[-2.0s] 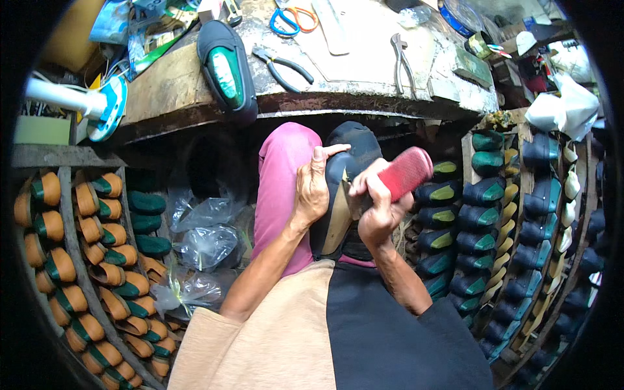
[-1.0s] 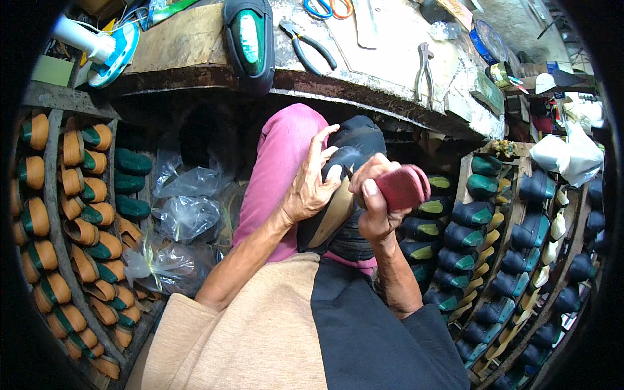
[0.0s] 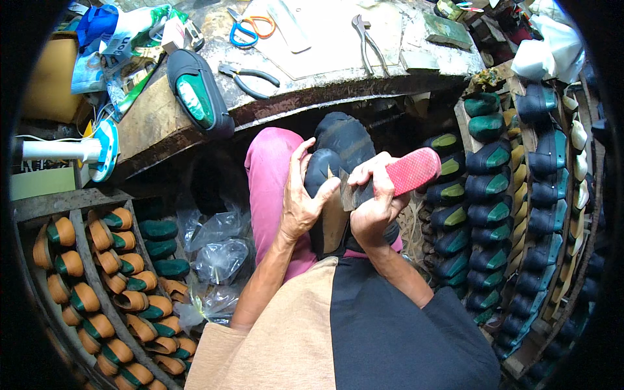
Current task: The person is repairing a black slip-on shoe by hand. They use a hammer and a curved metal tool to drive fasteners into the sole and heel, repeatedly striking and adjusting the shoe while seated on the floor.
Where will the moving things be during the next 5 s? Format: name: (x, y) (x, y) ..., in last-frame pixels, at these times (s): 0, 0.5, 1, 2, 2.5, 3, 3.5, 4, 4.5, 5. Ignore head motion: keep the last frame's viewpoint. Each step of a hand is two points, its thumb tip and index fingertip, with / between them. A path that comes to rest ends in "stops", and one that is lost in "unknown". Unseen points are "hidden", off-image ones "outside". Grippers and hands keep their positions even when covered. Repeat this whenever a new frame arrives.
black slip-on shoe on green last: (328, 203) (325, 197) (316, 187) (314, 201) (324, 199) (320, 208) (318, 204) (320, 200) (311, 206) (308, 206)
red-handled knife: (392, 179) (420, 151) (400, 22) (406, 29) stops
wooden-handled cobbler's hammer: hidden hidden hidden hidden (423, 136) (329, 111) (357, 112) (389, 176) (419, 135) (369, 161)
left hand: (337, 182)/(310, 141) (329, 183)/(310, 155) (363, 220)/(352, 165) (327, 204)/(301, 179) (330, 187)/(319, 171) (322, 198)/(313, 183) (315, 196)/(311, 177) (287, 178)/(304, 167) (291, 152)/(299, 164) (278, 151)/(295, 170)
right hand: (377, 170)/(370, 175) (401, 144)/(397, 155) (394, 22)/(397, 5) (341, 118)/(344, 121) (425, 159)/(433, 167) (350, 123)/(386, 133) (367, 131)/(388, 152) (397, 189)/(388, 209) (420, 157)/(408, 174) (364, 183)/(371, 191)

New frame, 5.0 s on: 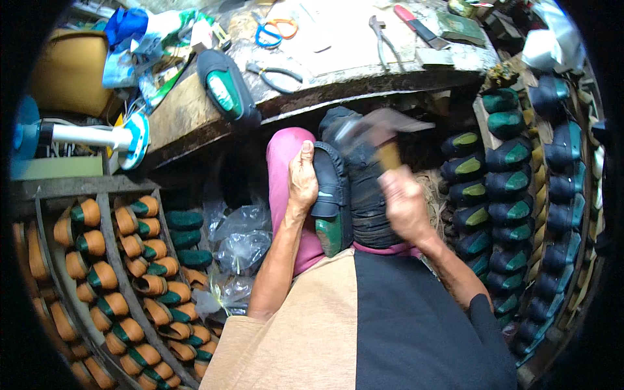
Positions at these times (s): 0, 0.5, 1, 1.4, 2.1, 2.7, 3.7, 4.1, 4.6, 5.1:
black slip-on shoe on green last: (330, 197) (321, 187) (317, 161) (325, 165) (320, 174) (336, 178) (371, 174) (358, 186) (320, 184) (341, 169)
wooden-handled cobbler's hammer: (387, 151) (406, 172) (438, 156) (440, 162) (462, 134) (458, 162) (431, 150) (428, 112) (382, 165) (415, 162)
left hand: (302, 143)/(318, 162) (331, 119)/(340, 129) (354, 178)/(349, 132) (362, 170)/(358, 145) (337, 192)/(326, 155) (352, 196)/(347, 167) (394, 199)/(392, 172) (374, 213)/(380, 170) (325, 215)/(326, 182) (357, 181)/(339, 144)
right hand: (382, 172)/(389, 182) (404, 195)/(400, 209) (431, 185)/(423, 187) (437, 168)/(441, 154) (465, 153)/(442, 166) (441, 186)/(429, 166) (440, 170)/(464, 165) (438, 127)/(456, 145) (390, 182)/(418, 180) (414, 179)/(418, 189)

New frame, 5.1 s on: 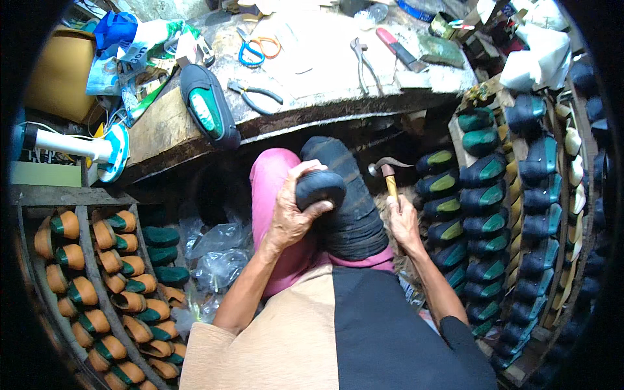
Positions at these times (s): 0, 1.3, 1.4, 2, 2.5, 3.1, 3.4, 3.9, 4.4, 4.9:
black slip-on shoe on green last: (319, 191) (325, 200) (320, 203) (312, 209) (315, 203) (319, 212) (315, 212) (309, 223) (309, 217) (310, 208)
left hand: (334, 203)/(317, 167) (300, 170)/(313, 168) (295, 170)/(310, 163) (308, 204)/(301, 187) (303, 183)/(306, 180) (310, 208)/(291, 193) (343, 242)/(292, 191) (324, 249)/(296, 211) (301, 236)/(293, 203) (288, 204)/(297, 190)
right hand: (389, 198)/(393, 207) (344, 178)/(333, 172) (339, 182)/(328, 175) (320, 203)/(320, 180) (323, 182)/(313, 175) (328, 179)/(327, 172) (322, 175)/(313, 171) (313, 159)/(286, 185) (308, 152)/(291, 193) (338, 194)/(322, 200)

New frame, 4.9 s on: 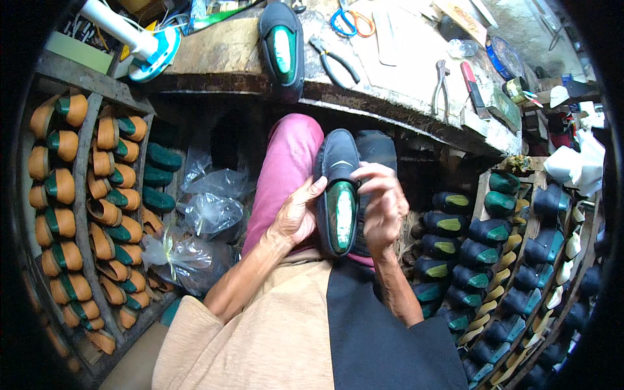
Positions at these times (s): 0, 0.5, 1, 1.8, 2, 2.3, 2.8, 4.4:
black slip-on shoe on green last: (337, 192) (341, 192) (340, 191) (335, 192) (337, 194) (336, 198) (339, 201) (347, 205)
wooden-handled cobbler's hammer: hidden hidden hidden hidden hidden hidden (410, 227) (387, 204)
left hand: (320, 179)/(331, 170) (341, 184)/(341, 166) (334, 188)/(337, 167) (332, 135)/(350, 142) (332, 133)/(359, 148) (338, 137)/(355, 155) (346, 143)/(363, 158) (361, 187)/(364, 157)
right hand: (384, 193)/(361, 192) (354, 183)/(360, 163) (327, 212)/(368, 172) (412, 151)/(420, 149) (394, 142)/(403, 140) (389, 136)/(395, 132) (388, 221)/(399, 202) (374, 208)/(376, 188)

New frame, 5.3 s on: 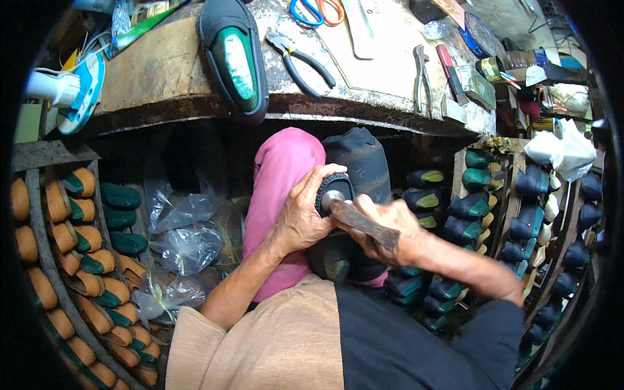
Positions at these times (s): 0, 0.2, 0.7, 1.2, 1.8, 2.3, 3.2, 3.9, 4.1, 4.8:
black slip-on shoe on green last: (333, 226) (335, 228) (338, 225) (336, 234) (327, 208) (327, 193) (317, 196) (317, 192) (307, 189) (348, 205)
wooden-handled cobbler's hammer: (363, 222) (378, 226) (375, 220) (382, 195) (403, 208) (425, 193) (412, 203) (417, 205) (430, 186) (489, 210)
left hand: (346, 212)/(342, 170) (350, 222)/(343, 175) (347, 201)/(343, 169) (340, 204)/(344, 173) (347, 219)/(323, 151) (339, 214)/(351, 163) (331, 220)/(344, 168) (340, 166)/(332, 161) (333, 160)/(320, 154) (351, 219)/(362, 183)
right hand: (351, 226)/(348, 206) (356, 230)/(355, 214) (351, 224)/(358, 204) (367, 198)/(363, 186) (395, 212)/(397, 209) (411, 201)/(415, 190) (397, 201)/(399, 187) (405, 200)/(410, 189) (406, 196)/(413, 182) (483, 203)/(468, 196)

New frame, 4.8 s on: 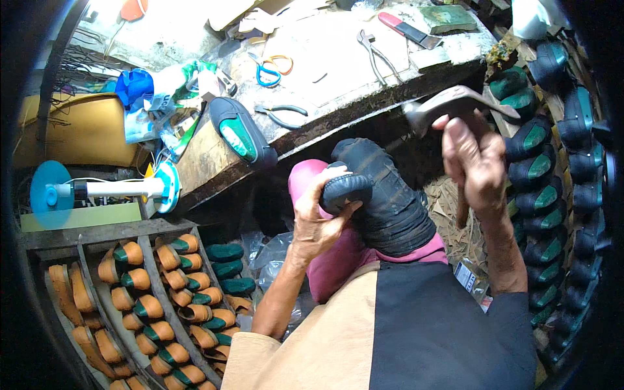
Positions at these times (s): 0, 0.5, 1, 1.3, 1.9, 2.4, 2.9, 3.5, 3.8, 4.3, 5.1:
black slip-on shoe on green last: (344, 193) (352, 193) (338, 200) (351, 215) (346, 197) (349, 200) (357, 199) (360, 199) (363, 202) (364, 202) (357, 203)
wooden-handled cobbler's hammer: (463, 127) (416, 169) (437, 169) hidden hidden hidden hidden hidden hidden hidden hidden
metal lasting pincers: (375, 56) (375, 56) (375, 56) (375, 56) (375, 56) (377, 58) (381, 223) (392, 197) (395, 202) (397, 193) (373, 208)
left hand: (359, 204)/(342, 172) (368, 208)/(357, 176) (352, 220)/(341, 191) (360, 240)/(359, 213) (350, 180)/(328, 147) (337, 173)/(329, 149) (346, 161)/(345, 148) (343, 168)/(349, 157) (354, 171)/(358, 162) (366, 176)/(365, 164) (356, 178)/(357, 161)
right hand: (440, 125)/(429, 129) (393, 189)/(407, 172) (429, 177)/(435, 174) (415, 127)/(420, 127) (427, 91)/(429, 87) (378, 57)/(378, 64) (390, 227)/(383, 237) (397, 212)/(401, 219) (402, 218)/(408, 229) (406, 218)/(421, 231) (367, 226)/(376, 236)

